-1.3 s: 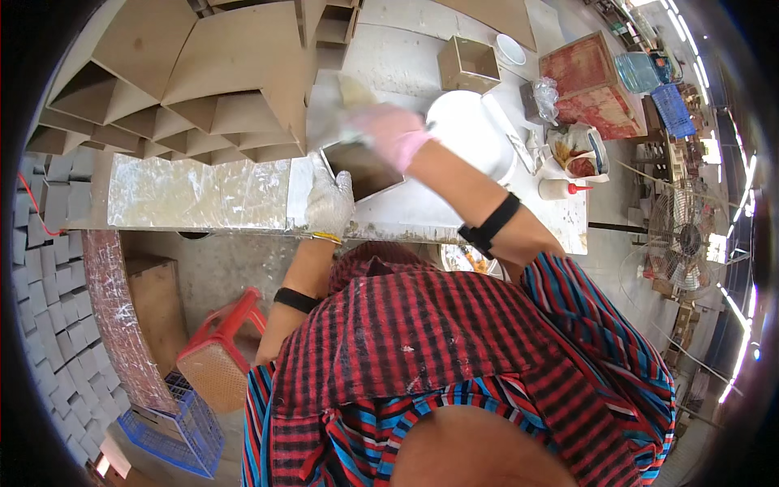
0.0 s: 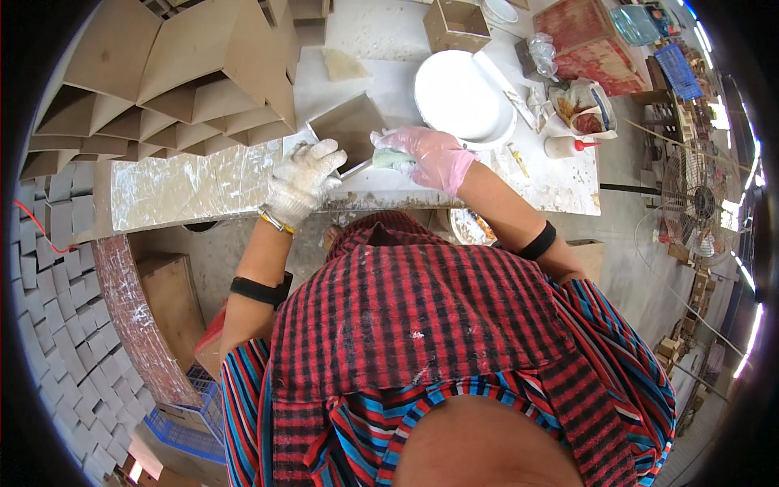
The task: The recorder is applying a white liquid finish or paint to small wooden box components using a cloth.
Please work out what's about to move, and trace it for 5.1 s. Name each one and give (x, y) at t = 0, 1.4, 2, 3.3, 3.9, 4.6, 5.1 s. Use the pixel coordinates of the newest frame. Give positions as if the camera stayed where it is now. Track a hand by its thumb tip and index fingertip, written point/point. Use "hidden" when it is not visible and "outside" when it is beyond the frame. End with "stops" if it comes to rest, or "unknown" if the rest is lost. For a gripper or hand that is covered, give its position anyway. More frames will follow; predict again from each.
small open wooden box: (348, 133) (375, 131) (366, 140) (377, 148) (383, 155) (408, 65) outside
pale green cloth: (392, 158) (473, 109) (457, 113) (353, 183) (415, 117) (525, 60) (545, 22)
left hand: (337, 183)/(341, 155) (346, 144)/(342, 128) (340, 175)/(342, 168) (379, 197)/(379, 187) (364, 190)/(380, 176) (357, 38)/(403, 22) outside
right hand: (409, 170)/(379, 137) (476, 119)/(481, 100) (472, 123)/(461, 108) (366, 174)/(347, 153) (415, 125)/(423, 104) (524, 65)/(541, 30) (527, 48)/outside

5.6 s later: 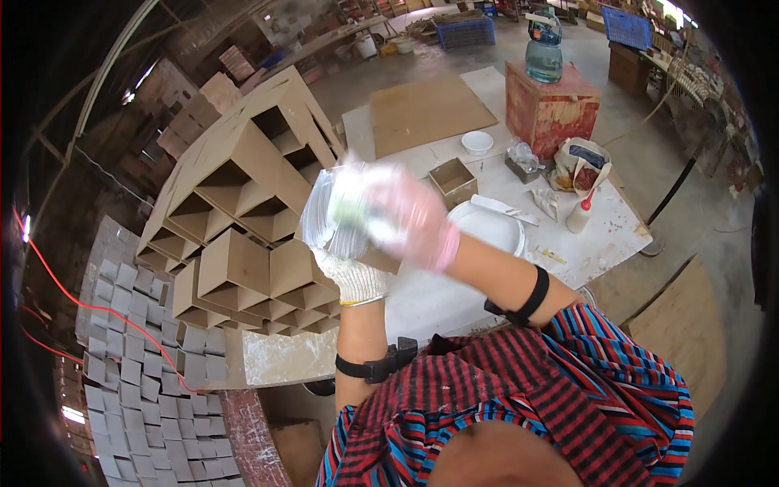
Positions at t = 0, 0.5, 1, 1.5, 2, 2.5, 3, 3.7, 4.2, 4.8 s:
small open wooden box: (347, 219) (347, 241) (373, 257) (373, 261) (406, 269) (408, 275) (396, 275) hidden hidden (419, 287)
pale green cloth: (354, 205) (388, 163) (369, 217) (389, 255) (362, 253) (349, 223) (367, 237) (355, 295) (336, 269) (335, 246)
left hand: (314, 217)/(333, 181) (310, 244)/(318, 211) (307, 246)/(340, 224) (316, 246)/(354, 226) (366, 239)/(385, 231) (356, 255)/(382, 247) (338, 250)/(365, 239) unknown
right hand: (368, 217)/(350, 192) (381, 173)/(379, 133) (381, 236)/(350, 208) (420, 260)/(380, 251) (381, 262)/(345, 250) (357, 225)/(329, 218) (386, 247)/(348, 224) (373, 289)/(331, 294) (341, 277)/(316, 260) (326, 244)/(319, 245)

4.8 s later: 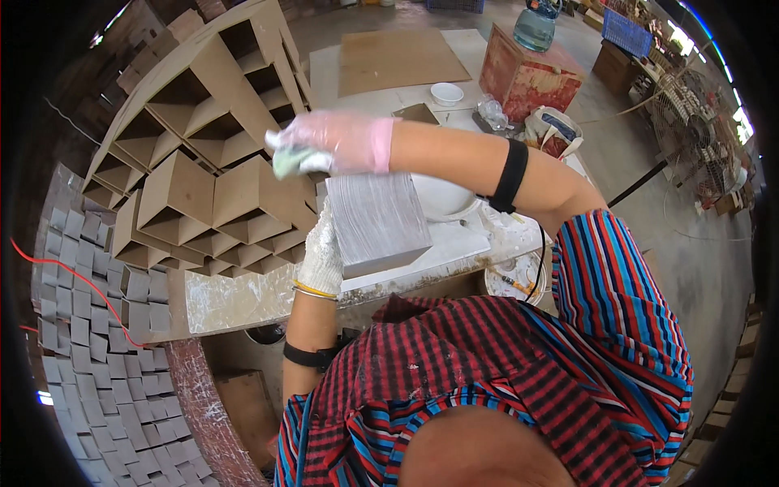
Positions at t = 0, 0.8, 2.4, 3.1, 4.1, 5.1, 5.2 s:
small open wooden box: (377, 222) (363, 234) (338, 187) (339, 188) (353, 215) (363, 219) (362, 205)
pale green cloth: (296, 159) (328, 213) (352, 226) (365, 220) (366, 178) (317, 173) (339, 251)
left hand: (322, 201)/(341, 198) (302, 202)/(339, 189) (313, 189)/(330, 169) (310, 189)/(330, 166) (337, 197)/(349, 182) (323, 200)/(342, 189) (329, 197)/(348, 187)
right hand: (287, 155)/(278, 157) (330, 222)/(296, 196) (369, 233)/(346, 214) (384, 214)/(358, 190) (376, 187)/(351, 160) (320, 201)/(295, 178) (341, 236)/(304, 221)

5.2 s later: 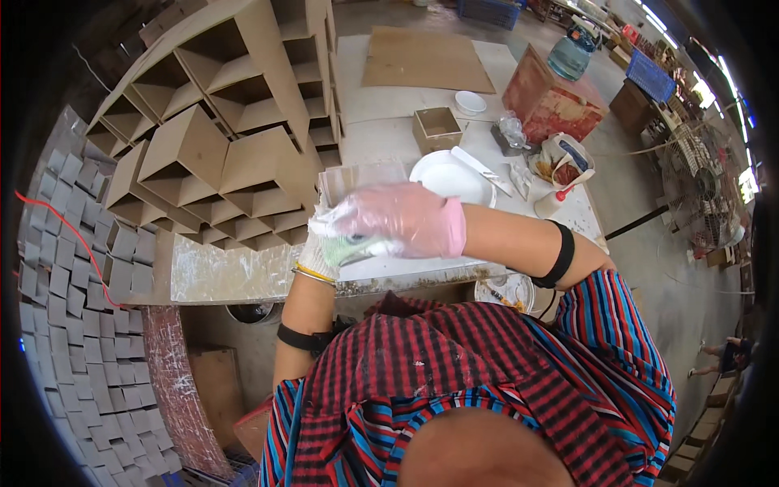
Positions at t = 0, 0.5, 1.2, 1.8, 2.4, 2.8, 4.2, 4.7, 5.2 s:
small open wooden box: (368, 201) (362, 209) (367, 221) (366, 214) (361, 226) (368, 226) (350, 190) (348, 171) (336, 171)
pale green cloth: (349, 246) (330, 251) (358, 195) (334, 240) (318, 167) (338, 155) (392, 167) (378, 207) (376, 210)
left hand: (335, 188)/(355, 180) (329, 187)/(354, 182) (348, 187)/(363, 176) (326, 181)/(355, 178) (315, 191)/(341, 187) (323, 187)/(353, 184) (320, 186)/(341, 167) (312, 171)/(333, 152) (303, 181)/(319, 159)
right hand: (351, 231)/(316, 210) (345, 253)/(309, 243) (364, 202)/(336, 176) (347, 233)/(312, 226) (324, 190)/(295, 164) (345, 168)/(320, 142) (398, 185)/(386, 150) (388, 222)/(380, 199) (380, 228)/(373, 192)

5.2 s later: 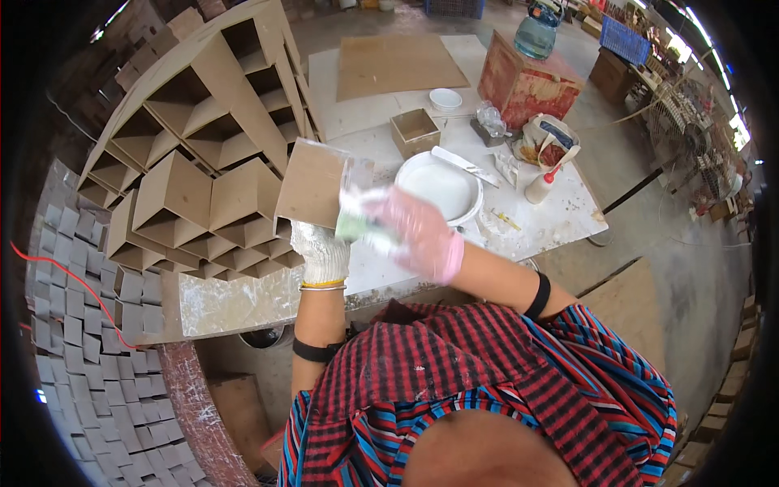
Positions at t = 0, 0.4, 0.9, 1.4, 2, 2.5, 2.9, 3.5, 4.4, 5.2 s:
small open wooden box: (323, 189) (331, 192) (359, 207) (352, 209) (352, 220) (339, 212) (347, 220) (348, 227) (349, 224) (334, 230)
pale green cloth: (359, 223) (374, 188) (360, 147) (307, 229) (320, 212) (353, 240) (344, 213) (359, 188) (370, 187) (389, 254)
left hand: (292, 202)/(306, 179) (294, 201)/(314, 175) (326, 198)/(343, 180) (311, 197)/(330, 180) (309, 188)/(339, 175) (288, 202)/(324, 184) (289, 201)/(327, 185) (306, 206)/(330, 191) (311, 210)/(334, 192) (289, 218)/(308, 200)
right hand: (366, 239)/(352, 206) (376, 202)/(369, 167) (364, 170)/(346, 140) (324, 228)/(299, 211) (335, 218)/(303, 197) (360, 228)/(332, 215) (347, 208)/(323, 186) (362, 204)/(335, 182) (374, 198)/(352, 165) (404, 250)/(364, 231)

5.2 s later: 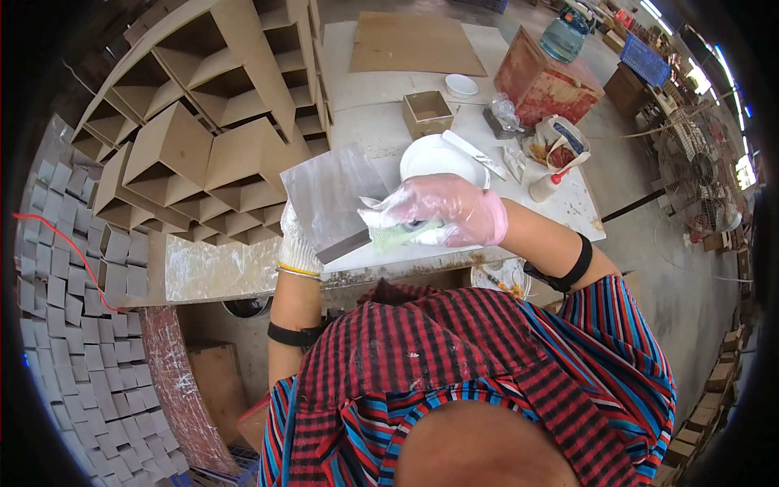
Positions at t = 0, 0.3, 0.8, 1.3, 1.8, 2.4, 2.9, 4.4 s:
small open wooden box: (335, 202) (332, 200) (374, 211) (372, 223) (362, 224) (355, 225) (367, 222) (362, 216)
pale green cloth: (398, 233) (395, 228) (346, 176) (322, 210) (337, 201) (355, 188) (354, 194) (439, 154)
left hand: (289, 185)/(311, 168) (291, 181)/(313, 167) (333, 179)/(349, 176) (329, 188)/(349, 184) (319, 195)/(338, 188) (313, 198)/(340, 192) (349, 188)/(356, 178) (330, 206)/(351, 191)
right hand: (412, 230)/(375, 205) (411, 237)/(374, 213) (370, 184)/(333, 160) (335, 221)/(295, 210) (349, 207)/(313, 188) (364, 190)/(342, 174) (361, 200)/(324, 176) (437, 157)/(438, 138)

